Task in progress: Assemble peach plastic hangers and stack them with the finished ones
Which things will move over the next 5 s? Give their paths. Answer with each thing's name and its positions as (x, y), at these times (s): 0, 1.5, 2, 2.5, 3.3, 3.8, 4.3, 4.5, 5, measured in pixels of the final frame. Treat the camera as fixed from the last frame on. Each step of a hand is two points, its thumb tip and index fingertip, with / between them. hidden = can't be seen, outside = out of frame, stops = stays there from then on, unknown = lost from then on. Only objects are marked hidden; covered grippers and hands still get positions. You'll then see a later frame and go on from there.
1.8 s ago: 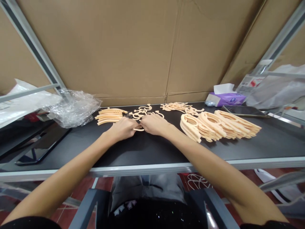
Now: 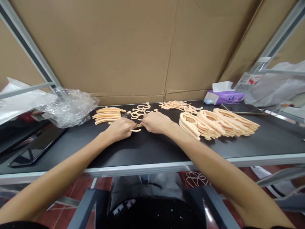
peach plastic hanger body with hook: (138, 128) (137, 127) (137, 126) (136, 125) (136, 124) (137, 120) (138, 122) stops
left hand: (129, 127)/(132, 131) (129, 127)/(130, 131) (130, 125)/(132, 127) (132, 124)/(135, 126) (134, 126)/(134, 127) (137, 121)/(135, 118) (136, 123)/(134, 125) stops

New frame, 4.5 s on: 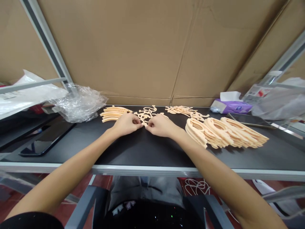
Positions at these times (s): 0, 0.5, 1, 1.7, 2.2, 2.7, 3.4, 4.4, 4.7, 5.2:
peach plastic hanger body with hook: (145, 125) (143, 125) (143, 124) (141, 124) (141, 124) (141, 124) (141, 124) (140, 128) (141, 128) (132, 124)
peach notched hanger end piece: hidden hidden hidden hidden hidden hidden hidden hidden (174, 110) (161, 109)
left hand: (142, 125)/(140, 127) (141, 125)/(138, 127) (138, 126)/(136, 128) (132, 153)/(134, 142) (132, 153)/(134, 142) (132, 153)/(134, 142) (132, 153)/(134, 142) (157, 130)/(157, 131) (157, 134)/(160, 134) (149, 126)/(153, 127)
right hand: (148, 127)/(151, 130) (146, 127)/(150, 130) (149, 124)/(152, 127) (154, 152)/(153, 142) (154, 160)/(158, 143) (155, 159)/(157, 143) (155, 159)/(156, 144) (175, 113)/(173, 112) (174, 110)/(172, 110) (160, 102)/(159, 104)

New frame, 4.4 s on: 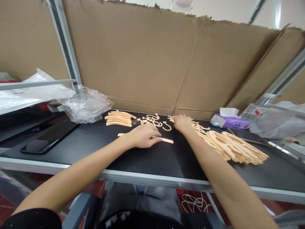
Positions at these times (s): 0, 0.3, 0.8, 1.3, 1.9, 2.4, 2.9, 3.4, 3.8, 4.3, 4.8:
peach plastic hanger body with hook: (144, 134) (145, 134) (136, 130) (130, 130) (131, 129) (130, 130) (131, 127) stops
peach notched hanger end piece: hidden (176, 119) (165, 117) (165, 125) (163, 131) (164, 134) (164, 135) (164, 135) (163, 135) (164, 131) (164, 131)
left hand: (161, 137)/(160, 138) (161, 142)/(163, 142) (152, 133)/(156, 134) (147, 134)/(149, 136) (148, 134)/(151, 136) (149, 134)/(152, 135) (150, 135)/(151, 137) (152, 135)/(152, 138) (151, 135)/(152, 138) stops
right hand: (177, 122)/(175, 121) (177, 119)/(174, 119) (165, 110)/(163, 113) (164, 121)/(159, 122) (161, 131)/(161, 135) (161, 133)/(162, 137) (161, 134)/(162, 138) (161, 135)/(164, 139) (160, 134)/(161, 138) (160, 136)/(161, 139) (163, 137)/(160, 137)

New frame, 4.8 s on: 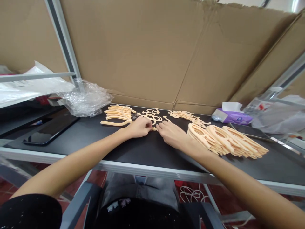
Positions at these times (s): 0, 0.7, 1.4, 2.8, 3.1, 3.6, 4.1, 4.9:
peach plastic hanger body with hook: (130, 122) (129, 122) (128, 125) (133, 130) stops
peach notched hanger end piece: (163, 125) (163, 125) (166, 129) (173, 135) (173, 136) (173, 136) (172, 136) hidden
peach notched hanger end piece: hidden hidden hidden hidden (175, 114) (178, 104) (147, 106) (144, 104)
left hand: (149, 129)/(150, 131) (148, 128)/(149, 131) (151, 129)/(153, 132) (160, 135)/(160, 136) (161, 136)/(161, 136) (161, 132)/(160, 132) (150, 112)/(149, 107) (144, 109)/(143, 109)
right hand: (162, 131)/(160, 131) (162, 131)/(159, 132) (163, 126)/(158, 126) (177, 117)/(176, 116) (177, 114)/(177, 114) (179, 99)/(180, 101) (149, 102)/(147, 106) (147, 105)/(145, 112)

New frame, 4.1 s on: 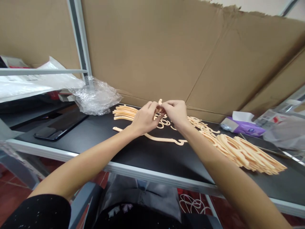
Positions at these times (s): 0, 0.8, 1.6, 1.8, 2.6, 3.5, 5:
peach plastic hanger body with hook: (144, 133) (144, 133) (144, 134) (144, 134) (150, 128) (154, 126) (157, 126)
peach notched hanger end piece: (183, 142) hidden (188, 141) (188, 141) (190, 134) (188, 128) (193, 131)
peach notched hanger end piece: (158, 108) (156, 107) (122, 118) (122, 120) (121, 122) (121, 125) (125, 124)
left hand: (161, 115)/(160, 110) (155, 112)/(154, 111) (132, 116)/(131, 114) (133, 118)/(134, 114) (132, 120)/(132, 116) (131, 123)/(131, 122) (133, 125)/(132, 126)
right hand: (161, 105)/(158, 109) (159, 107)/(157, 114) (132, 136)/(128, 134) (128, 136)/(128, 137) (138, 131)/(132, 130) (143, 128)/(139, 129) (143, 127)/(142, 128)

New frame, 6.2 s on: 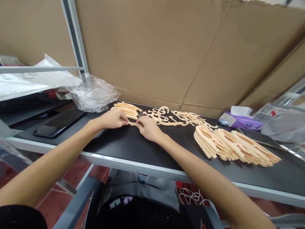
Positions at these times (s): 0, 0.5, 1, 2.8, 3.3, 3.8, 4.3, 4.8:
left hand: (129, 124)/(130, 126) (129, 124)/(130, 126) (129, 124)/(128, 128) (126, 126)/(129, 129) (123, 127)/(119, 133) unknown

